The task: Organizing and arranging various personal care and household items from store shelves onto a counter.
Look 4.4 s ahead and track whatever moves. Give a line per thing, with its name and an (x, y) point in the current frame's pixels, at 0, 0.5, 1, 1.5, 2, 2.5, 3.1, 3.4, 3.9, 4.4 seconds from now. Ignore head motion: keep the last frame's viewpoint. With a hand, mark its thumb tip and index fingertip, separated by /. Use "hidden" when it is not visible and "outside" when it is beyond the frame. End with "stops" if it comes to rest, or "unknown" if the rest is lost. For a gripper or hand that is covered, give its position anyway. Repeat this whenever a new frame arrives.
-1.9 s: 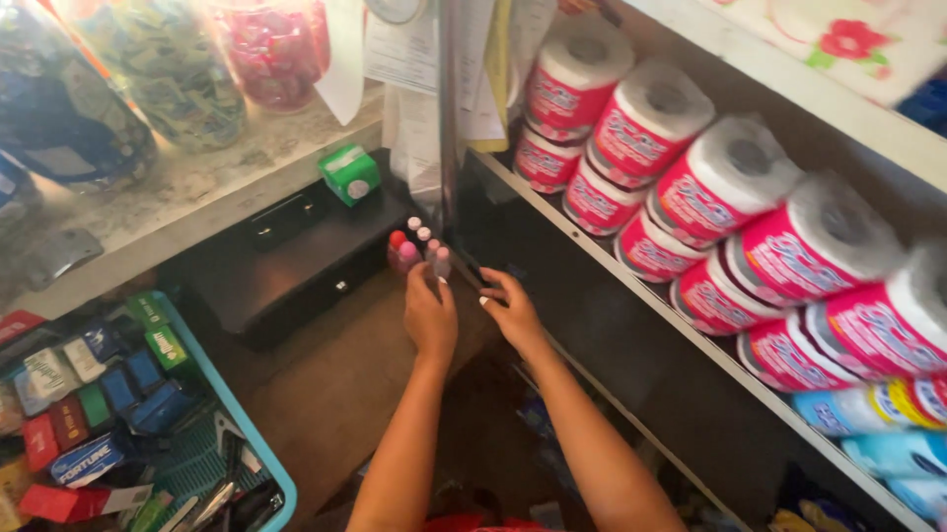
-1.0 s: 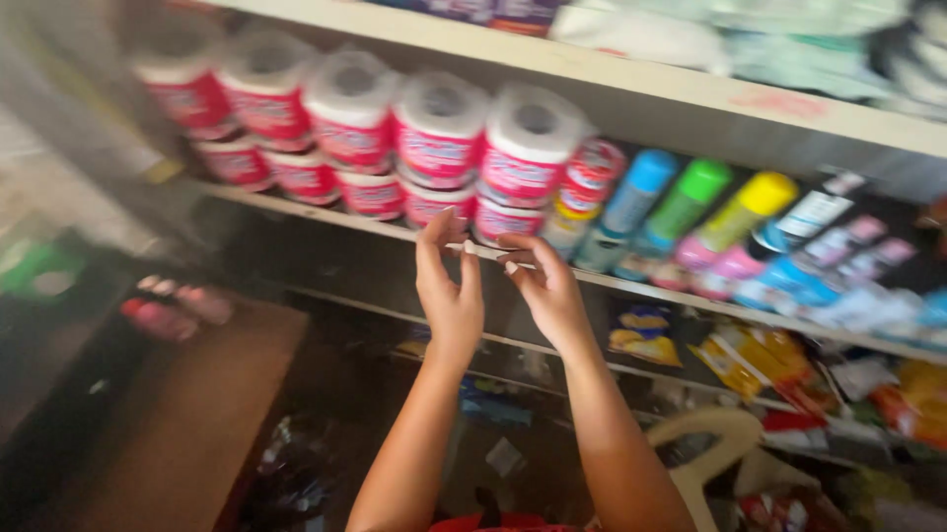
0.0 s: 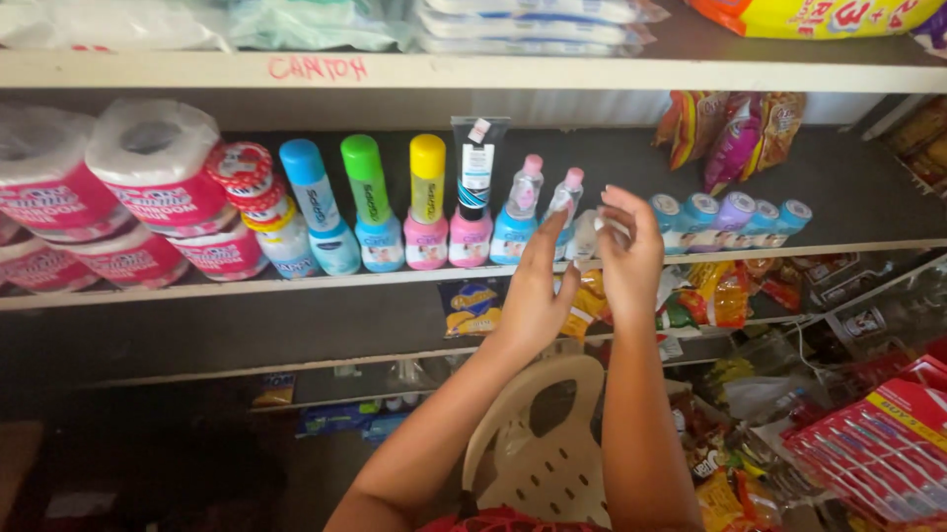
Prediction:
small clear bottle with pink cap: (564, 198) (560, 204) (568, 217) (471, 234) (296, 275) (85, 343) outside outside outside outside
left hand: (572, 269)/(562, 212) (563, 269)/(541, 208) (558, 269)/(550, 217) (450, 264)/(445, 224) (288, 299)/(269, 276) (84, 362)/(49, 344) outside outside outside outside
right hand: (603, 232)/(611, 194) (573, 223)/(570, 188) (571, 236)/(579, 201) (483, 248)/(486, 212) (323, 288)/(316, 254) (124, 346)/(90, 312) (25, 445)/outside (9, 456)/outside (17, 456)/outside (68, 405)/(39, 377)

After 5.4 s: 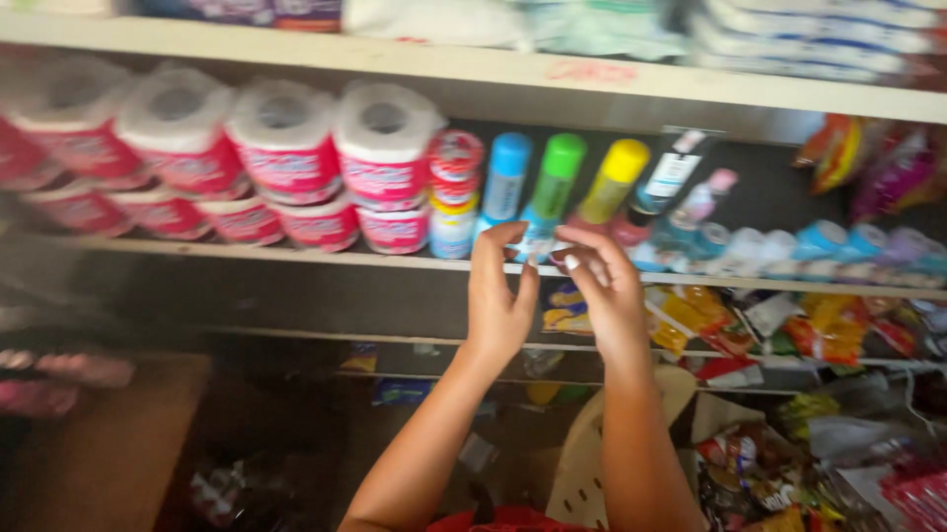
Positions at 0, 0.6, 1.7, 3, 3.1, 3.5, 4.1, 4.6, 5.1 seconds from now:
small clear bottle with pink cap: (703, 201) (703, 201) (682, 206) (163, 347) (146, 358) (134, 378) (118, 377) stops
left hand: (531, 260)/(522, 225) (711, 263)/(712, 196) (653, 246)/(665, 205) (180, 361)/(149, 347) (162, 373)/(132, 361) (142, 387)/(126, 384) (134, 385)/(118, 385) (137, 393)/(109, 386) (247, 321)/(224, 303)
right hand: (568, 261)/(566, 234) (732, 240)/(744, 199) (683, 259)/(696, 209) (216, 358)/(192, 322) (200, 365)/(178, 333) (185, 391)/(164, 355) (180, 398)/(155, 358) (204, 370)/(182, 340) (308, 320)/(290, 287)

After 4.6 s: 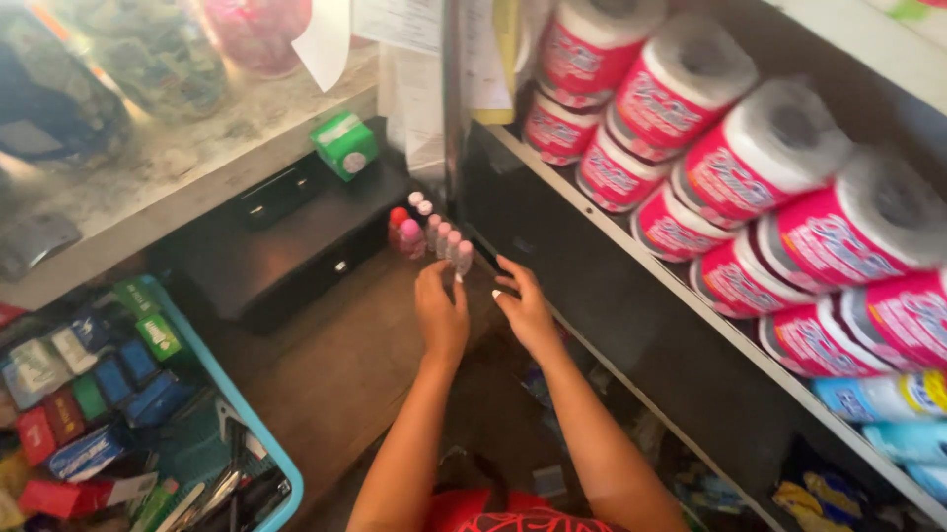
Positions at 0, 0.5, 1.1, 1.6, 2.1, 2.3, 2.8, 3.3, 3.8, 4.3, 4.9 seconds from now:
black tube with white label: outside outside outside outside outside outside outside (797, 376) (479, 289) (429, 259) (423, 239)
left hand: (457, 281)/(447, 262) (632, 320)/(634, 293) outside outside outside outside outside (736, 400)/(740, 360) (476, 313)/(461, 282) (425, 280)/(407, 260) (421, 262)/(404, 251)
right hand: (498, 295)/(500, 258) (651, 344)/(659, 304) outside outside outside outside outside (756, 417)/(778, 361) (496, 336)/(495, 281) (440, 310)/(441, 263) (430, 289)/(433, 246)

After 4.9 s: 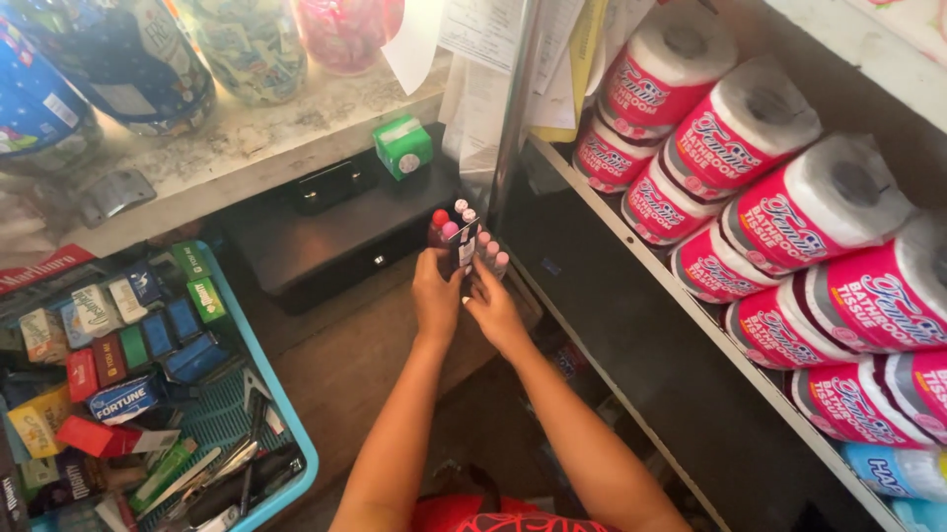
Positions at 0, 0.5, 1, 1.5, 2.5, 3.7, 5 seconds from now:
black tube with white label: (466, 247) (496, 254) stops
yellow-capped bottle: outside outside outside outside outside (938, 428) (509, 286)
left hand: (462, 269)/(446, 255) (470, 272)/(451, 249) (681, 334)/(672, 297) outside outside (903, 481)/(923, 421) (504, 302)/(496, 279)
right hand: (464, 298)/(473, 255) (492, 311)/(496, 269) (697, 375)/(718, 325) outside outside (870, 479)/(932, 412) (508, 333)/(524, 282)

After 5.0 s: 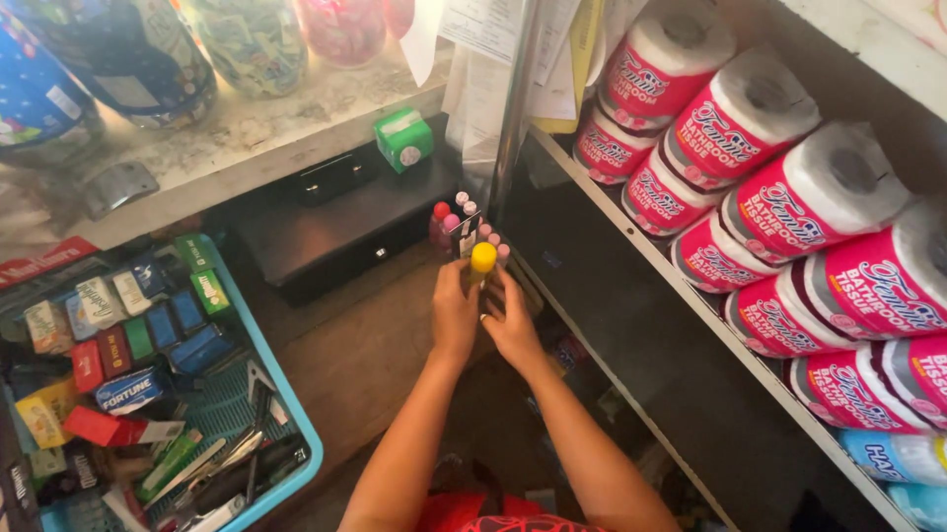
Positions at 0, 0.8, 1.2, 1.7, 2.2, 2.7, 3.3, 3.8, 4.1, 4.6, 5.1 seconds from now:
green-capped bottle: outside outside outside outside outside outside outside (637, 347) (555, 300) (533, 282) (527, 290)
left hand: (476, 284)/(468, 261) (502, 283)/(486, 255) (726, 356)/(727, 318) outside outside outside outside (618, 371)/(613, 344) (540, 321)/(536, 297) (525, 298)/(518, 281) (526, 305)/(511, 277)
right hand: (482, 315)/(498, 265) (530, 326)/(538, 286) (721, 380)/(751, 340) outside outside outside outside (631, 389)/(644, 332) (556, 343)/(566, 293) (535, 320)/(546, 278) (533, 324)/(540, 282)

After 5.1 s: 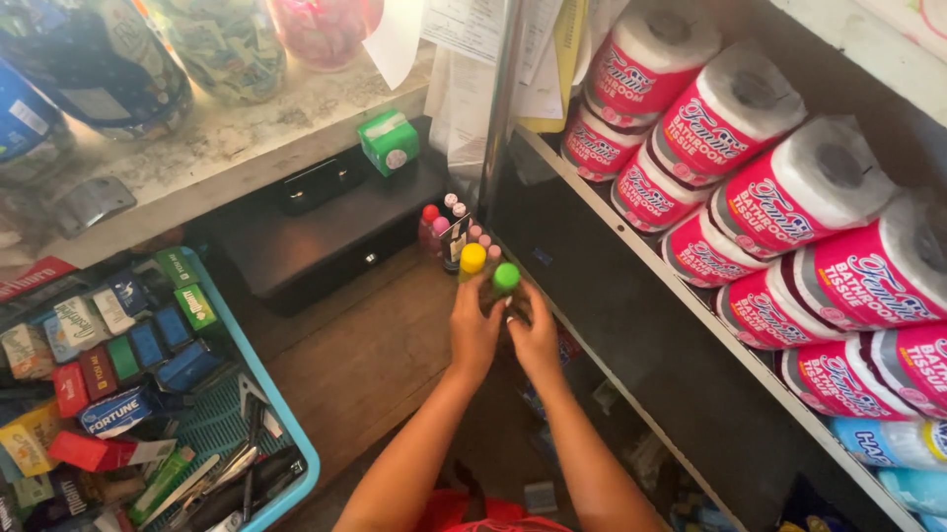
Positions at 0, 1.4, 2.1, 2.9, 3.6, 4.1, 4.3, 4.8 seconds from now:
yellow-capped bottle: (471, 265) (471, 265) (460, 265) (426, 255) (425, 267) stops
green-capped bottle: (503, 285) (404, 239) stops
left hand: (503, 300)/(487, 273) (415, 255)/(396, 232) (457, 284)/(444, 267) (427, 274)/(413, 258) (548, 305)/(536, 275) (884, 494)/(911, 448) outside outside
right hand: (511, 319)/(518, 277) (460, 316)/(459, 290) (468, 303)/(478, 274) (438, 306)/(439, 267) (557, 337)/(556, 295) (891, 509)/(931, 474) outside outside

